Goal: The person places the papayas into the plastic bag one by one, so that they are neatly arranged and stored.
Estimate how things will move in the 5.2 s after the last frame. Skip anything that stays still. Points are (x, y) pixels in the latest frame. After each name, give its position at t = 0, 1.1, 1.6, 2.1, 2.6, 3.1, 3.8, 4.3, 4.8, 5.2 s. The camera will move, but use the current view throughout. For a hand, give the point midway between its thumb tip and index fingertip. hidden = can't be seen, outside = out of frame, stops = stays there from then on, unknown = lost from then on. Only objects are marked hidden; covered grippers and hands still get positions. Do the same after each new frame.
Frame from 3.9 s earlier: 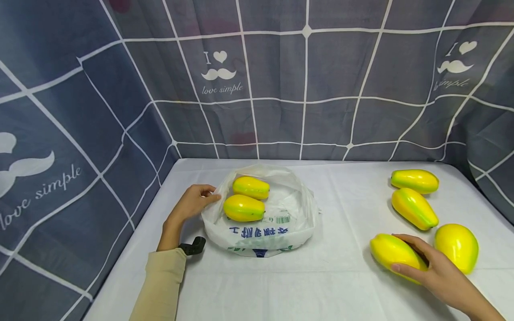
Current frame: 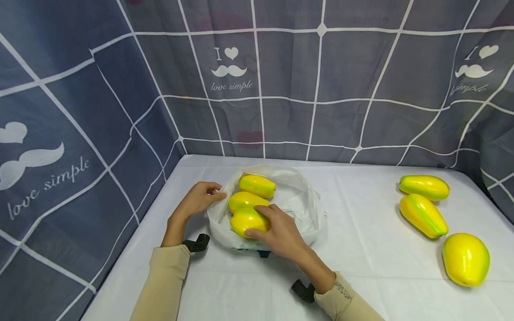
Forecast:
right hand: (247, 222) (249, 228) (243, 228) (244, 228) (246, 229) (261, 203) (262, 200) (280, 204) (303, 217) (326, 223)

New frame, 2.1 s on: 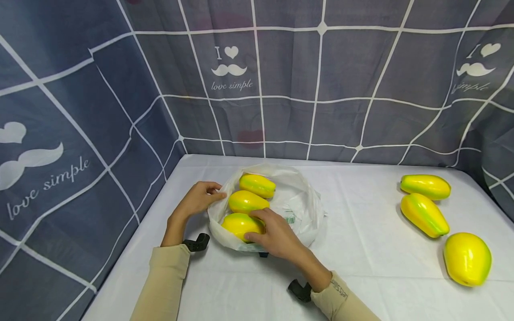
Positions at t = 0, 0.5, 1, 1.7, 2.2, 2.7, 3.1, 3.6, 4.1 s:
right hand: (244, 228) (247, 229) (261, 202) (262, 200) (280, 203) (304, 216) (327, 222) (360, 228) (389, 224)

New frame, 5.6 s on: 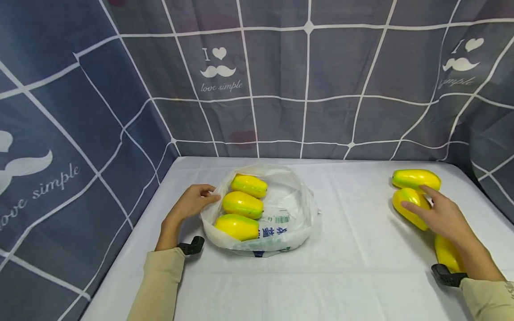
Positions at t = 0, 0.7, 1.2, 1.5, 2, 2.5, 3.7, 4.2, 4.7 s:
yellow-green papaya: (414, 209) (409, 212) (411, 213) (409, 213) (407, 214) (405, 214) (383, 216) (355, 209) (321, 204)
yellow-green papaya: (454, 251) (454, 251) (478, 260) stops
right hand: (416, 194) (408, 200) (409, 202) (407, 202) (404, 205) (406, 205) (382, 213) (355, 206) (319, 203)

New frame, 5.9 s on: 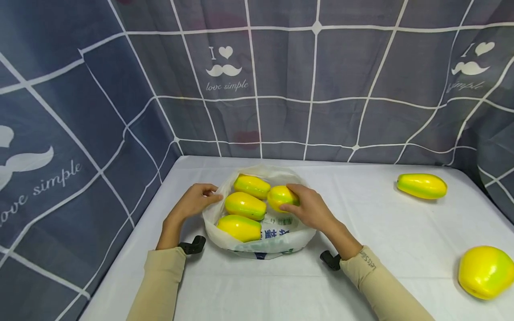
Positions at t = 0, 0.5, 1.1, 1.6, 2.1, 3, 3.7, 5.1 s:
right hand: (280, 198) (281, 198) (281, 194) (283, 193) (284, 191) (292, 195) (318, 214) (403, 237)

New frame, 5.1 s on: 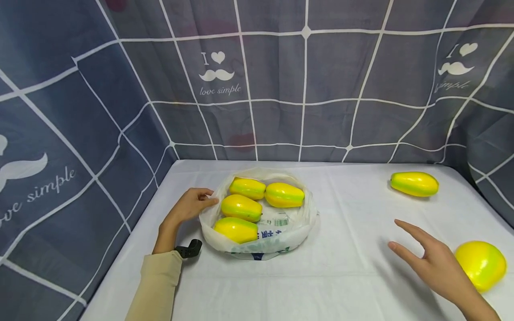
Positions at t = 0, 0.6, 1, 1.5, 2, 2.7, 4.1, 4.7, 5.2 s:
yellow-green papaya: (479, 266) (479, 266) (479, 266) (472, 268) (462, 262) (450, 259) (445, 258) stops
right hand: (395, 234) (444, 242) (476, 246) (474, 244) (461, 245) (451, 243) (441, 249) stops

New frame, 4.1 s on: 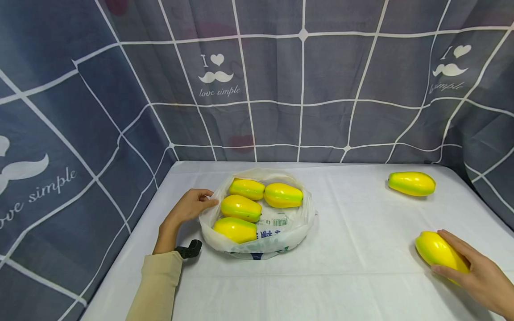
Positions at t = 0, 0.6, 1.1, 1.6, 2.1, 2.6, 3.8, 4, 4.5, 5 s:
yellow-green papaya: (443, 256) (441, 255) (440, 255) (432, 252) (413, 240) (384, 233) (313, 217) (301, 215) (280, 211) (281, 212)
right hand: (438, 247) (441, 247) (440, 246) (434, 248) (415, 239) (387, 233) (315, 217) (302, 216) (279, 212) (281, 213)

